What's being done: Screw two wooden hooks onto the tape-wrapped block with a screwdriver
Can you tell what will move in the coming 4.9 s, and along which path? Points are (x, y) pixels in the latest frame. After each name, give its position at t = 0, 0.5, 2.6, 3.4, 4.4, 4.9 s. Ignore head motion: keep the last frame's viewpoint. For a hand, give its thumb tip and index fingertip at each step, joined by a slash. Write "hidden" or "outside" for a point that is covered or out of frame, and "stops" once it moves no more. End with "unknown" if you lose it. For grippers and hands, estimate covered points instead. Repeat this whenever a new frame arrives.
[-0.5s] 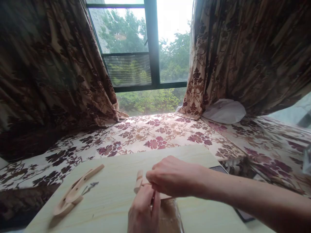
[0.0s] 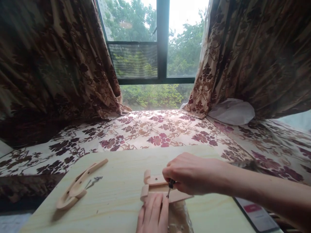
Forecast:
right hand: (178, 181)/(174, 185) (175, 182)/(171, 188) (173, 183)/(172, 184) (174, 186)/(171, 190) (174, 186)/(175, 191) (173, 183)/(176, 188)

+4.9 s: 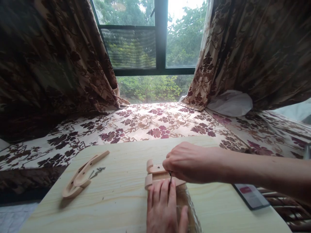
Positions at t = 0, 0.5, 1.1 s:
left hand: (182, 203)/(174, 183) (181, 204)/(174, 182) (177, 198)/(173, 182)

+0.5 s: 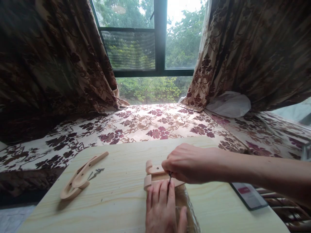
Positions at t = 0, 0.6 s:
left hand: (180, 205)/(172, 183) (175, 199)/(172, 183)

